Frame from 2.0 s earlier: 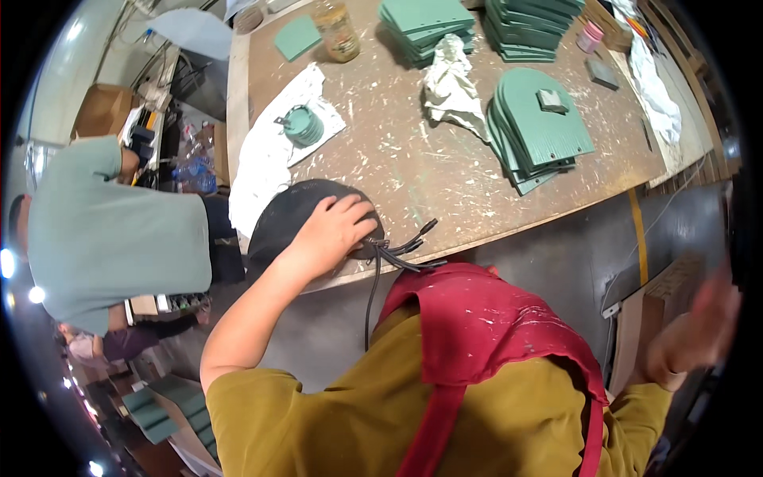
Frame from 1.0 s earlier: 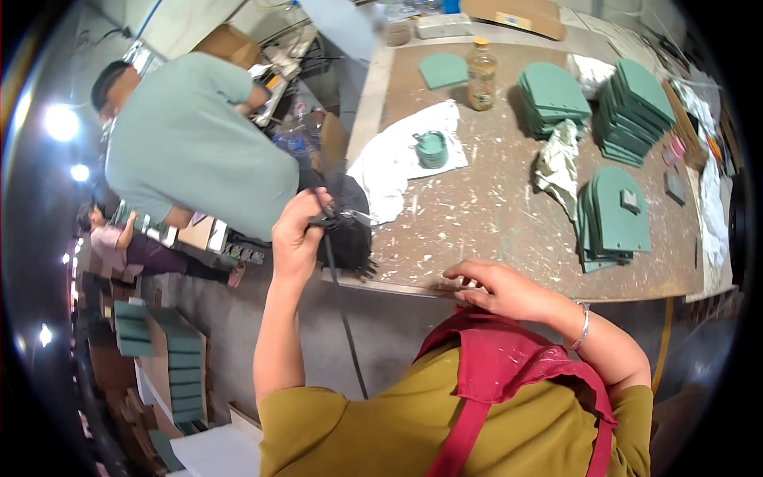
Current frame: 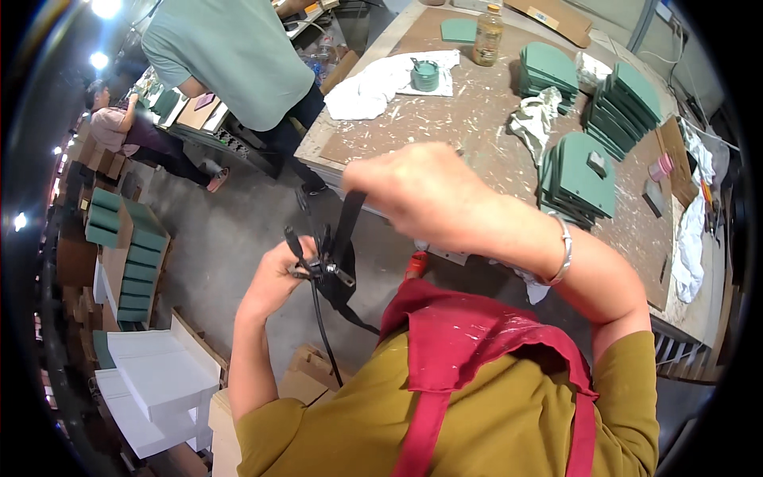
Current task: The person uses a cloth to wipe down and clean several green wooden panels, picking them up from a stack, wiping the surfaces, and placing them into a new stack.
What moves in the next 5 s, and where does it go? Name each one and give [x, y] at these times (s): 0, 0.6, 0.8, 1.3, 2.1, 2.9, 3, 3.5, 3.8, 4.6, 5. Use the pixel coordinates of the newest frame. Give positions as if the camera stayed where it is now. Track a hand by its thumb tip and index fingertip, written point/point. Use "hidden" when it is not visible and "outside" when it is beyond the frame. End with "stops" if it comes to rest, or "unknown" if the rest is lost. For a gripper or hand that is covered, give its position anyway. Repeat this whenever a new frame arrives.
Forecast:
black waist bag with cables: [336, 272] [350, 330] [395, 316] hidden hidden hidden hidden hidden [537, 351] [483, 263] [464, 241]
left hand: [309, 271]/[315, 262] [353, 346]/[368, 319] [378, 307]/[377, 317] [420, 244]/[417, 250] [436, 232]/[430, 240] [444, 226]/[435, 235] [447, 226]/[439, 235] [437, 226]/[427, 236] [441, 254]/[428, 264] [461, 271]/[481, 259] [466, 243]/[465, 215]
right hand: [373, 197]/[369, 190] [377, 335]/[387, 327] [414, 304]/[420, 293] [482, 372]/[479, 376] [487, 386]/[479, 388] [480, 390]/[473, 393] [480, 391]/[473, 394] [524, 392]/[512, 398] [545, 371]/[553, 359] [579, 349]/[571, 338] [589, 353]/[580, 342]

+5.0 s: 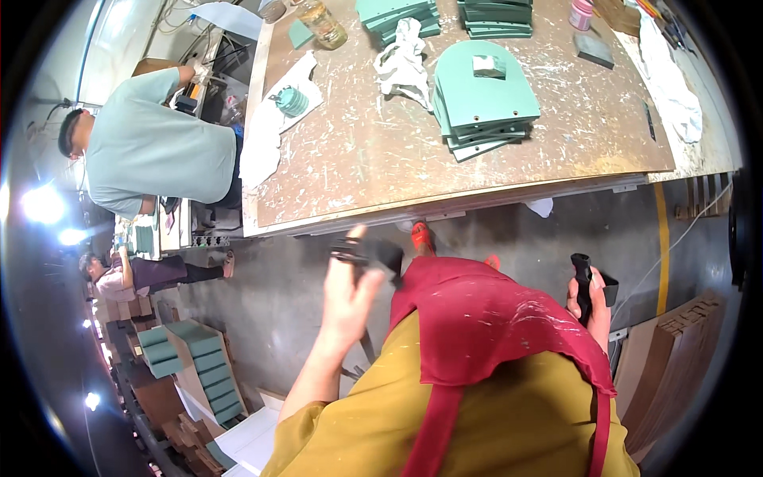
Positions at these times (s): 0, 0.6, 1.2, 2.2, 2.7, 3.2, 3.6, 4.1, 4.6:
black waist bag with cables: [372, 255] [654, 322] [504, 279] [489, 287] [489, 294] [498, 293] [493, 283] hidden hidden
left hand: [369, 260]/[359, 232] [293, 234]/[324, 235] [462, 294]/[482, 265] [464, 297]/[479, 270] [455, 300]/[468, 270] [425, 288]/[435, 265] [453, 286]/[463, 276] unknown
right hand: [592, 279]/[579, 267] [666, 313]/[655, 295] [521, 282]/[519, 267] [496, 301]/[493, 269] [517, 273]/[500, 272] [615, 307]/[618, 286] [510, 301]/[508, 281] [521, 291]/[522, 276] [548, 344]/[543, 339]

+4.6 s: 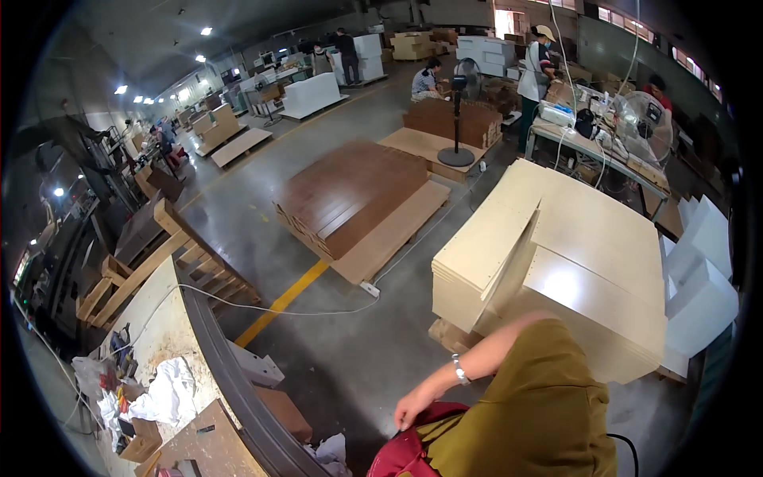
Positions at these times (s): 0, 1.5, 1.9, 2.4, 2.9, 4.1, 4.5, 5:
right hand: [399, 432]/[401, 434] outside outside outside outside outside outside outside

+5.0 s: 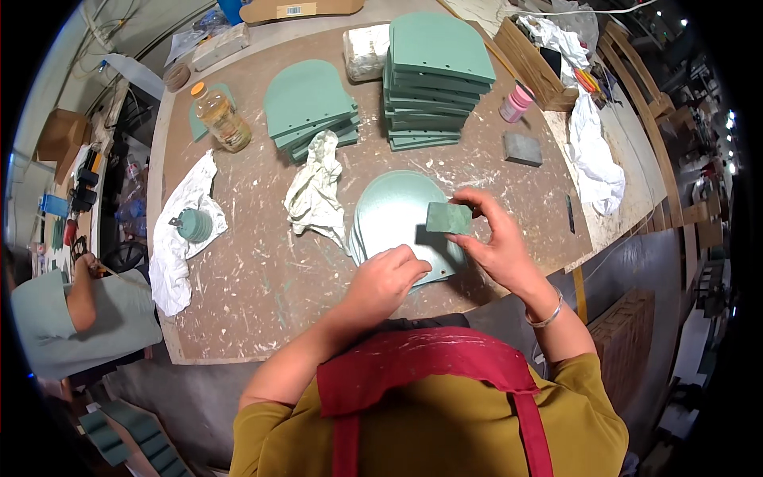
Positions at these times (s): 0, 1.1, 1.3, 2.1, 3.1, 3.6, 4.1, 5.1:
small green-grey sanding block: [448, 218] [459, 217] [455, 224] [439, 253] [436, 203] [406, 197] [395, 187] [363, 233]
left hand: [421, 275]/[426, 268] [425, 283]/[431, 274] [425, 279]/[430, 271] [420, 263]/[424, 234] [459, 275]/[459, 236] [465, 270]/[465, 237] [461, 263]/[465, 237] [457, 254]/[463, 230]
right hand: [453, 237]/[456, 198] [458, 234]/[458, 209] [452, 244]/[462, 214] [442, 269]/[441, 239] [442, 219]/[437, 191] [420, 211]/[403, 184] [408, 199]/[395, 176] [386, 239]/[360, 232]

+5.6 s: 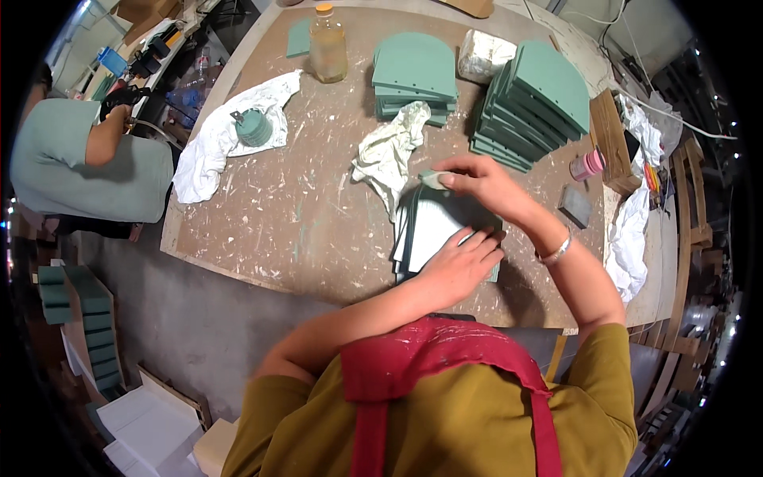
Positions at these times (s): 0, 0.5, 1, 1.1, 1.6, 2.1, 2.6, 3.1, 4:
small green-grey sanding block: [434, 180] [470, 182] [466, 199] [465, 201] [470, 201] [468, 214] [470, 211] [482, 198] [476, 189]
left hand: [484, 273]/[499, 249] [445, 218]/[446, 205] [448, 195]/[450, 177] [447, 196]/[447, 172] [444, 218]/[444, 183] [448, 228]/[452, 197] [445, 218]/[442, 194] [441, 218]/[436, 217] [486, 279]/[483, 272]
right hand: [444, 181]/[437, 176] [489, 173]/[471, 173] [477, 187]/[461, 191] [477, 190]/[461, 191] [475, 221]/[473, 181] [476, 230]/[474, 201] [477, 218]/[472, 203] [500, 195]/[479, 193] [483, 205]/[475, 178]

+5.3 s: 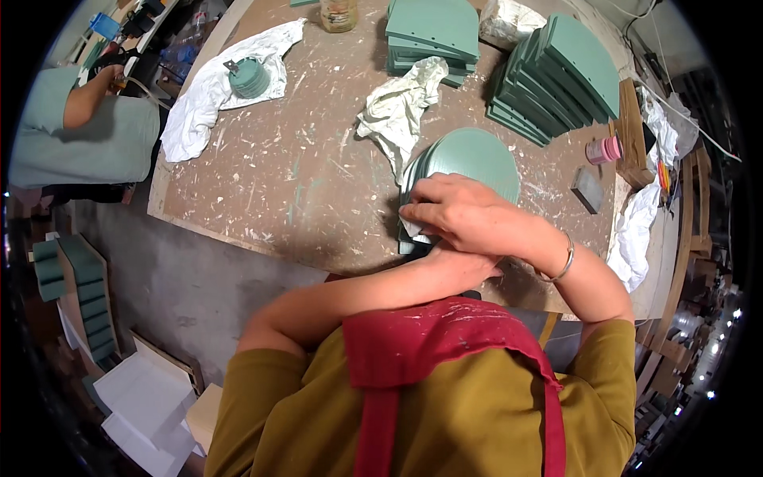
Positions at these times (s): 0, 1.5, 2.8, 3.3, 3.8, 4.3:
small green-grey sanding block: [414, 225] [450, 134] [469, 138] [507, 147] [513, 153] [526, 184]
left hand: [497, 279]/[511, 241] [503, 244]/[518, 201] [498, 243]/[516, 207] [499, 241]/[518, 205] [467, 221]/[483, 187] [468, 217]/[483, 185]
right hand: [430, 229]/[407, 214] [460, 143]/[452, 126] [470, 143]/[476, 133] [505, 146]/[515, 146] [509, 155]/[517, 154] [519, 181]/[529, 182]

